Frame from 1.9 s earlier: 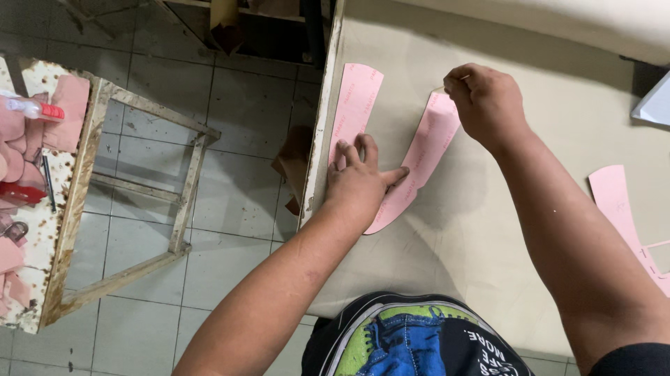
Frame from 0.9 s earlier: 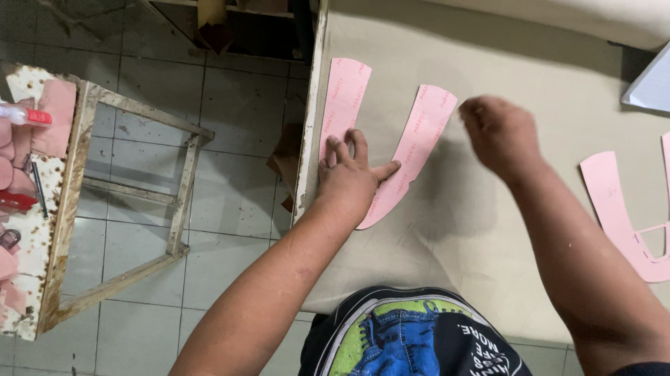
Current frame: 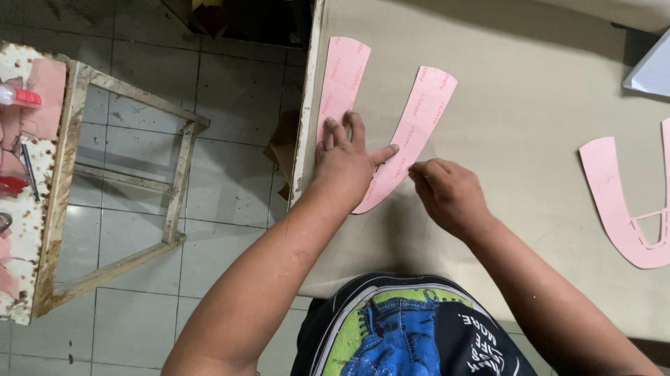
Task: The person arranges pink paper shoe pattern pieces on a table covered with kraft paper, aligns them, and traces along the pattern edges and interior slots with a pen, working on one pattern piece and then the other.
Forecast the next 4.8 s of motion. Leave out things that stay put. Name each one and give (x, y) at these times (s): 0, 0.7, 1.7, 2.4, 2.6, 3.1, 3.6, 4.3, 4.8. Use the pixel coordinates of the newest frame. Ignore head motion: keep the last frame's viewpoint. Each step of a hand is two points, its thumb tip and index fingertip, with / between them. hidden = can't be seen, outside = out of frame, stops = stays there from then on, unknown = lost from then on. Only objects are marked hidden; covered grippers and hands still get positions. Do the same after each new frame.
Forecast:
thin pen: (414, 169) hidden (330, 201) (410, 148) (331, 177) (337, 128) (344, 76) (366, 157) (350, 156)
left hand: (353, 169)/(394, 149) (350, 164)/(379, 134) (335, 169)/(333, 134) (345, 165)/(335, 150) (371, 203)/(362, 180) (365, 198)/(353, 167) (349, 186)/(342, 171) (352, 208)/(335, 173) (354, 208)/(335, 171)
right hand: (420, 170)/(420, 166) (396, 204)/(396, 198) (333, 205)/(334, 197) (407, 158)/(404, 152) (339, 182)/(332, 174) (319, 142)/(316, 141) (342, 87)/(345, 86) (363, 156)/(361, 148) (346, 163)/(346, 158)

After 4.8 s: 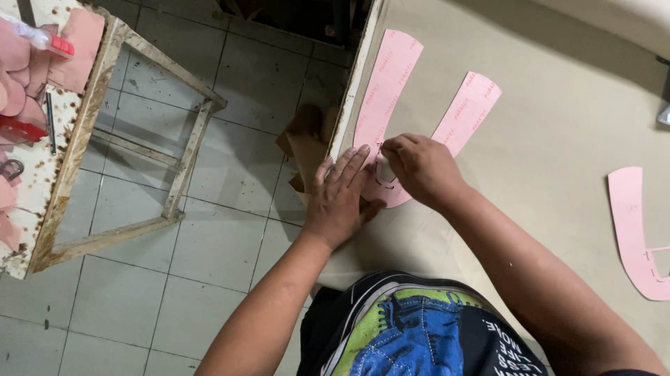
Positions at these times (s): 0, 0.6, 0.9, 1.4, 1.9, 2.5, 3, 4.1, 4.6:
thin pen: (389, 149) (380, 170) (389, 169) (383, 183) (397, 188) (401, 191) (437, 167) stops
left hand: (384, 203)/(369, 163) (386, 203)/(369, 166) (385, 203)/(369, 166) (387, 202)/(369, 167) (379, 198)/(369, 164) (381, 201)/(371, 166) (386, 203)/(391, 183) stops
right hand: (385, 156)/(385, 151) (381, 174)/(381, 168) (385, 176)/(384, 170) (386, 191)/(384, 184) (399, 192)/(396, 186) (400, 197)/(398, 191) (427, 171)/(428, 167) (429, 166)/(431, 161) (433, 168)/(433, 162)

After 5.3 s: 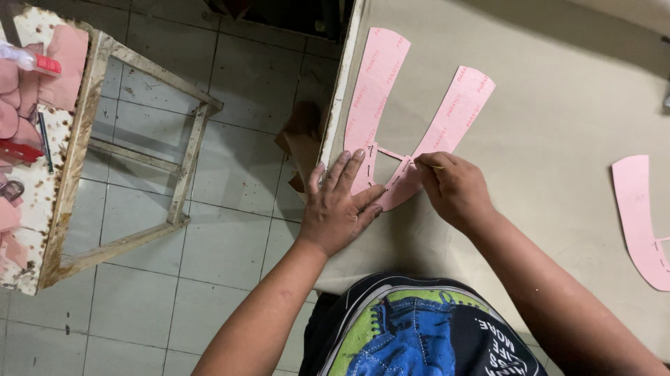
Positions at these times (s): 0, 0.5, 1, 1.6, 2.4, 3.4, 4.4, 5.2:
pink U-shaped shoe pattern: (435, 144) (435, 144) (435, 144) (441, 150) (522, 110) (542, 92) stops
thin pen: (429, 165) (396, 148) (384, 149) (513, 73) (519, 166) (531, 159) (524, 156) (521, 157)
left hand: (380, 208)/(382, 189) (376, 208)/(382, 184) (377, 209)/(377, 188) (380, 206)/(370, 168) (382, 179)/(369, 140) (388, 144)/(381, 122) (388, 140)/(370, 120) (387, 139)/(377, 120)
right hand: (422, 168)/(422, 163) (392, 152)/(391, 145) (381, 154)/(378, 149) (484, 88)/(492, 77) (504, 166)/(511, 155) (504, 158)/(511, 147) (499, 158)/(508, 149) (496, 157)/(508, 147)

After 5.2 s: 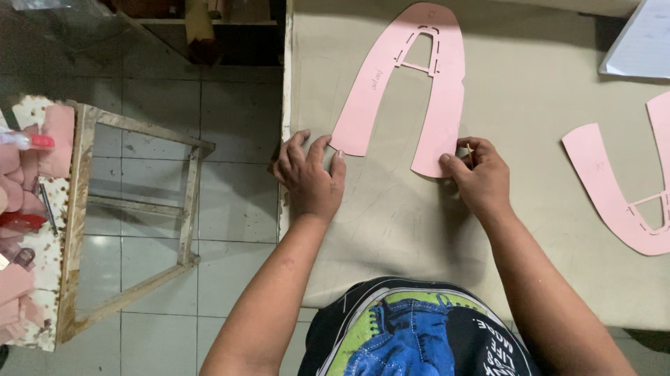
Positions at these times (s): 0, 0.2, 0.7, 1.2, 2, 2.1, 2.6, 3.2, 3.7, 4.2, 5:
thin pen: (470, 153) (469, 152) (470, 150) (472, 149) (473, 145) (473, 145) (474, 145) (472, 148) (471, 145) (464, 150) (461, 163)
left hand: (339, 157)/(328, 141) (339, 157)/(327, 142) (338, 159)/(327, 144) (340, 158)/(330, 142) (342, 155)/(330, 139) (342, 154)/(330, 140) (341, 153)/(317, 134) (342, 154)/(328, 142) (342, 153)/(329, 141) (344, 153)/(332, 138) (364, 146)/(361, 131)
right hand: (446, 157)/(458, 145) (446, 157)/(460, 142) (448, 156)/(457, 140) (449, 154)/(461, 139) (451, 151)/(460, 136) (450, 151)/(460, 135) (449, 151)/(459, 135) (447, 152)/(457, 137) (449, 150)/(458, 136) (438, 175)/(462, 136) (440, 172)/(461, 158)

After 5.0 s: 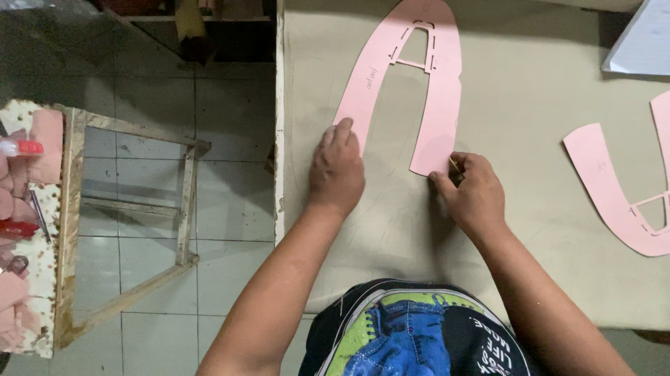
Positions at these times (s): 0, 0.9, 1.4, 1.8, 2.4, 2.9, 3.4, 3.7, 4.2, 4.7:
thin pen: (455, 165) (326, 130) (328, 123) (372, 31) outside outside (492, 49) (481, 64) (480, 111) (474, 179)
left hand: (357, 150)/(353, 134) (410, 163)/(389, 126) (411, 148)/(395, 117) (416, 157)/(388, 98) (420, 157)/(432, 102) (422, 156)/(434, 99) stops
right hand: (434, 175)/(455, 160) (318, 144)/(320, 133) (329, 136)/(330, 127) (356, 37)/(360, 38) outside outside (480, 41)/(479, 42) (478, 58)/(479, 57) (480, 114)/(479, 111) (471, 175)/(470, 171)

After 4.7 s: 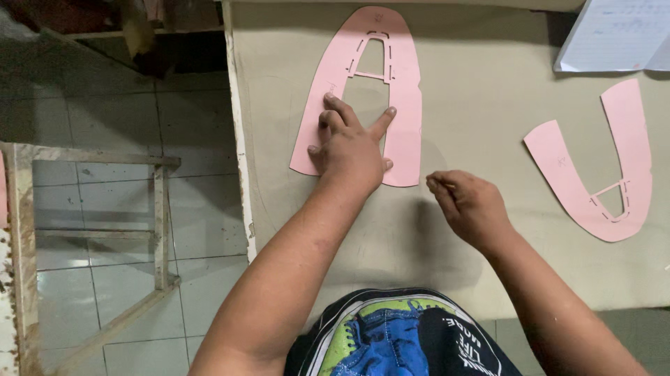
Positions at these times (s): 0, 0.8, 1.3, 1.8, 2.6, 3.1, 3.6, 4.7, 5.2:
thin pen: (435, 183) (395, 190) (393, 186) (386, 191) (401, 116) (403, 80) (407, 78) (391, 36) (380, 20)
left hand: (388, 167)/(392, 108) (386, 169)/(391, 109) (384, 163)/(392, 109) (346, 149)/(385, 113) (323, 122)/(323, 104) (323, 119)/(328, 95) (322, 117)/(329, 83) (325, 115)/(334, 85) (323, 119)/(334, 87)
right hand: (432, 179)/(432, 175) (404, 198)/(401, 191) (395, 192)/(394, 186) (385, 192)/(386, 186) (394, 111)/(397, 110) (395, 81)/(399, 80) (396, 74)/(396, 75) (375, 37)/(380, 38) (360, 13)/(365, 11)

